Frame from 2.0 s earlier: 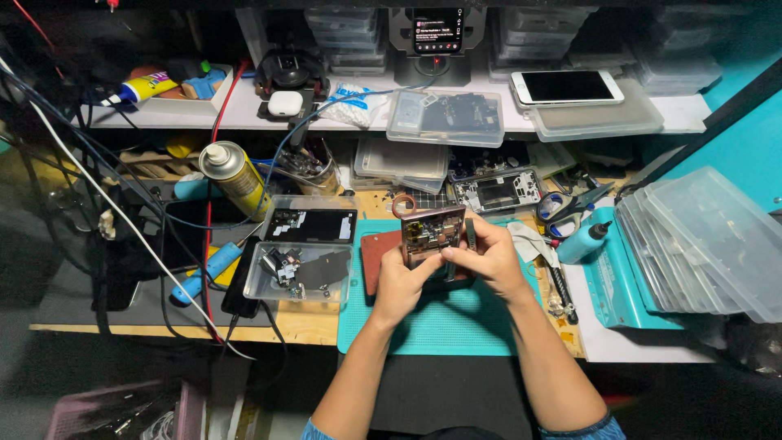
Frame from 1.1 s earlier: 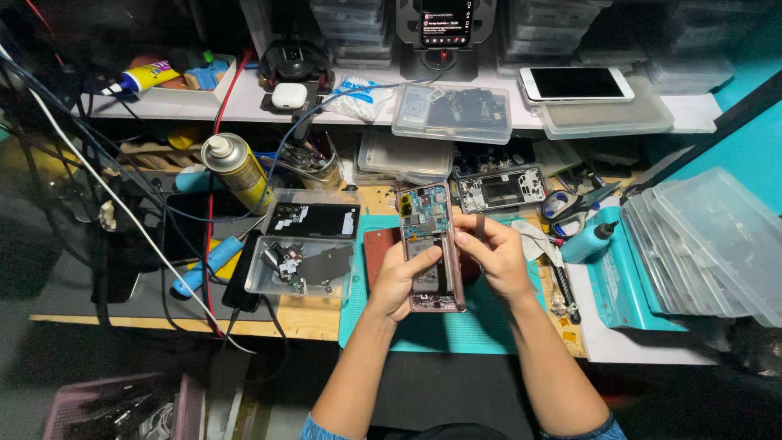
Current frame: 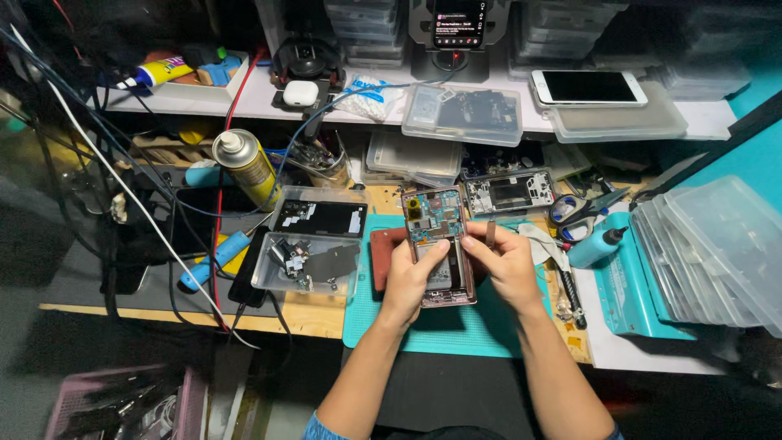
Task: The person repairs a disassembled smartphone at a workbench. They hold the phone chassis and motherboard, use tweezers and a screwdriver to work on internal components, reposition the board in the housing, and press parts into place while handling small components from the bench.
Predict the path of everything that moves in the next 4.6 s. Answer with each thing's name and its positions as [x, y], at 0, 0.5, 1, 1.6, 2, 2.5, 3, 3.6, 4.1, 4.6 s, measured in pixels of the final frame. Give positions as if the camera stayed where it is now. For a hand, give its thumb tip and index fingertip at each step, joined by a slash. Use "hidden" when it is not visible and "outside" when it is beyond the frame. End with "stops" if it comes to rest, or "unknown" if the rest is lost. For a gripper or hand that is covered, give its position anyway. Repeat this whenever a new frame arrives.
opened pink smartphone chassis: [439, 247] [435, 254] [442, 252] [442, 254] [442, 255] [440, 259] [418, 243] [413, 231] [444, 240] [440, 242]
left hand: [444, 244]/[449, 234] [440, 243]/[443, 236] [446, 238]/[450, 235] [448, 239]/[451, 237] [448, 240]/[451, 236] [449, 242]/[451, 239] [407, 238]/[414, 223] [412, 242]/[421, 231] [356, 251]/[350, 238] [349, 275]/[335, 249]
right hand: [468, 239]/[461, 227] [463, 247]/[458, 235] [466, 244]/[460, 235] [465, 246]/[459, 235] [466, 245]/[459, 236] [465, 250]/[459, 239] [437, 265]/[450, 227] [422, 270]/[435, 205] [452, 269]/[471, 212] [443, 273]/[460, 226]

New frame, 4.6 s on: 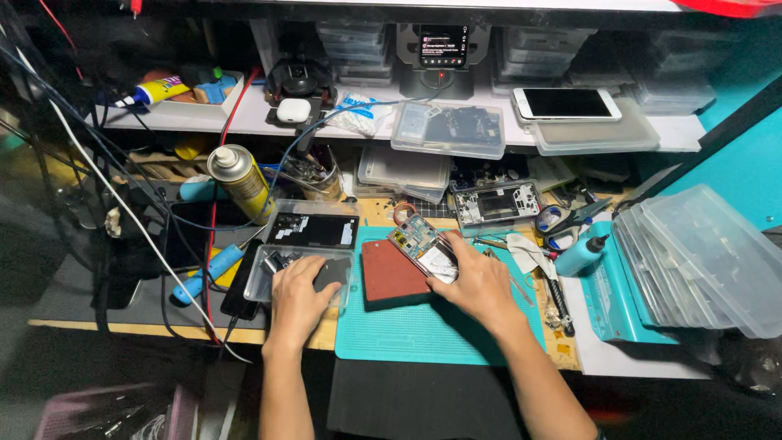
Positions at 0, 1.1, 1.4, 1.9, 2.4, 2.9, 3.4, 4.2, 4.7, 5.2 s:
flat black charging coil sheet: [331, 274] [316, 273] [296, 250] [286, 238] [320, 241] [314, 250] [321, 259] stops
small black motherboard cover: [281, 266] [281, 266] [281, 266] [281, 266] [281, 266] [281, 266] [281, 266] [290, 263] [274, 269] [289, 236]
left hand: [337, 286]/[323, 259] [306, 262]/[307, 253] [285, 248]/[282, 233] [272, 243]/[261, 228] [309, 233]/[306, 218] [290, 246]/[291, 234] [293, 266]/[273, 257] [297, 266]/[291, 251] [287, 272]/[283, 257] [293, 243]/[286, 233]
right hand: [430, 282]/[447, 235] [432, 267]/[445, 234] [434, 261]/[445, 233] [435, 257]/[443, 235] [434, 262]/[443, 242] [432, 264]/[439, 246] [434, 265]/[439, 247] [432, 272]/[436, 252] [433, 272]/[437, 253] [428, 271]/[428, 254]

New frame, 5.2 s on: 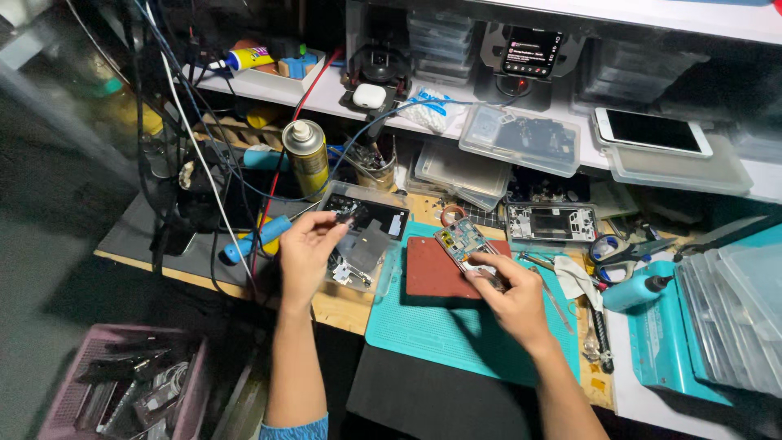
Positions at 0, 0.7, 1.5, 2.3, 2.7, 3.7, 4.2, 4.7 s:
opened pink smartphone chassis: [472, 254] [477, 263] [479, 265] [484, 258] [472, 254] [472, 268] stops
metal tweezers: hidden [524, 258] [559, 259] [563, 257] [563, 255] [543, 245] [544, 245] [537, 243]
small black motherboard cover: [352, 216] [486, 255] [518, 252] [523, 246] [526, 242] [499, 234] stops
left hand: [344, 225]/[339, 213] [460, 267]/[463, 253] [458, 253]/[432, 207] [467, 245]/[448, 200] [458, 234]/[462, 221] [467, 246]/[474, 229] [469, 250]/[477, 232] [474, 251]/[475, 231]
right hand: [473, 276]/[474, 260] [491, 262]/[487, 253] [527, 262]/[527, 258] [529, 260]/[529, 252] [530, 258]/[533, 253] [511, 245]/[511, 233] stops

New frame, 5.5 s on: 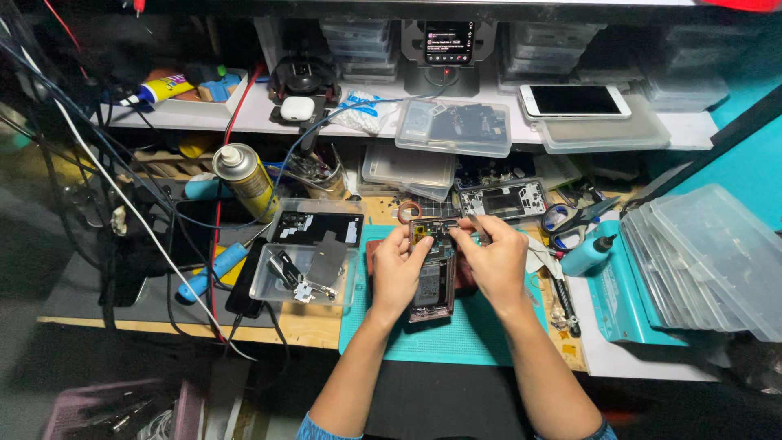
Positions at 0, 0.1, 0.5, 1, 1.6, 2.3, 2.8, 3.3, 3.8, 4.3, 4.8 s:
opened pink smartphone chassis: [433, 270] [433, 270] [431, 273] [430, 274] [426, 275] [428, 281] [429, 278] [426, 281] [415, 277] [424, 263] [420, 268]
metal tweezers: [479, 229] [479, 228] [479, 225] [479, 222] [476, 225] [479, 226] [486, 225] [474, 224] [460, 213] [494, 239] [484, 236]
left hand: [428, 240]/[427, 229] [428, 239]/[427, 230] [423, 238]/[425, 228] [421, 238]/[422, 230] [419, 236]/[421, 232] [426, 240]/[428, 234] [429, 241]/[431, 230] [433, 249]/[431, 238] [424, 237]/[426, 226] [430, 223]/[421, 206] [421, 231]/[407, 222]
right hand: [456, 231]/[465, 222] [456, 231]/[464, 221] [452, 229]/[451, 226] [452, 234]/[453, 233] [454, 233]/[451, 234] [456, 231]/[453, 233] [462, 228]/[458, 231] [452, 234]/[448, 235] [447, 228]/[445, 231] [499, 251]/[500, 248] [482, 247]/[488, 240]

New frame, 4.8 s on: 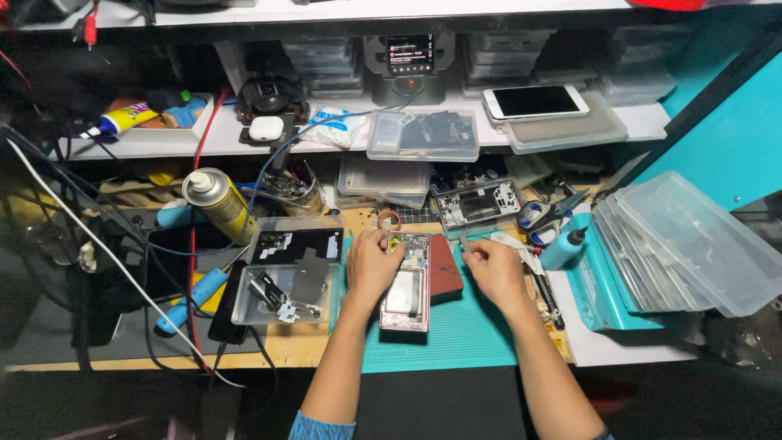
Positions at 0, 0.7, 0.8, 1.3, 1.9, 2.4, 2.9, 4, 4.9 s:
gold precision screwdriver: [470, 284] [470, 284] [470, 284] [470, 284] [470, 284] [470, 284] [471, 284] [435, 239] [488, 224]
left hand: [403, 245]/[388, 237] [399, 248]/[380, 240] [400, 249]/[381, 243] [402, 246]/[378, 239] [337, 265]/[325, 254] [301, 282]/[283, 273] [353, 265]/[341, 252] [411, 269]/[418, 270] [389, 248]/[399, 262]
right hand: [464, 255]/[470, 247] [466, 260]/[469, 256] [466, 260]/[470, 258] [463, 266]/[468, 260] [432, 240]/[435, 237] [392, 271]/[402, 233] [472, 268]/[489, 264] [451, 226]/[445, 224] [482, 223]/[481, 217]

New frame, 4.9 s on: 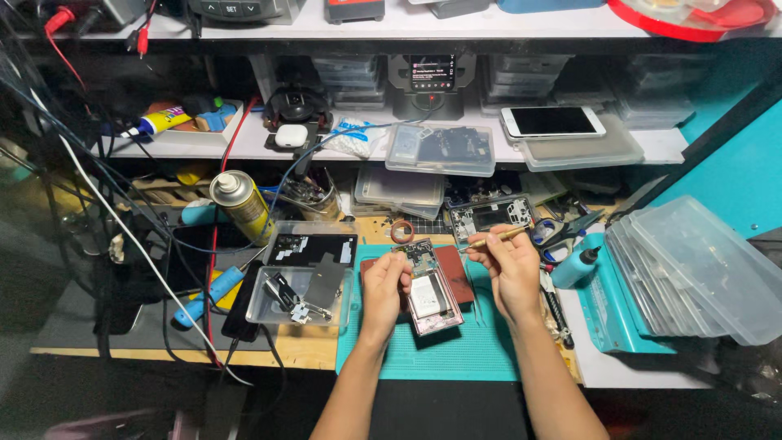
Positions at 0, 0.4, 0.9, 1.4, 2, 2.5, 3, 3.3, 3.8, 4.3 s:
gold precision screwdriver: [499, 237] [488, 240] [439, 232] [456, 243] [464, 247] [468, 249] [475, 252] [477, 253] [471, 252] [445, 264]
black flex cable: [281, 291] [281, 291] [281, 291] [281, 291] [283, 280] [287, 279] [293, 282] [287, 285] [280, 259] [396, 264]
left hand: [399, 256]/[408, 270] [380, 256]/[394, 270] [282, 275]/[275, 273] [302, 285]/[276, 277] [308, 286]/[278, 260] [300, 281]/[273, 261] [305, 278]/[278, 256] [283, 258]/[258, 243] [260, 251]/[237, 240] [377, 244]/[369, 224]
right hand: [493, 236]/[492, 231] [487, 237]/[485, 233] [447, 226]/[442, 225] [459, 235]/[458, 234] [466, 239]/[465, 238] [467, 242]/[466, 240] [472, 244]/[470, 241] [475, 244]/[472, 242] [495, 234]/[464, 241] [435, 270]/[427, 256]

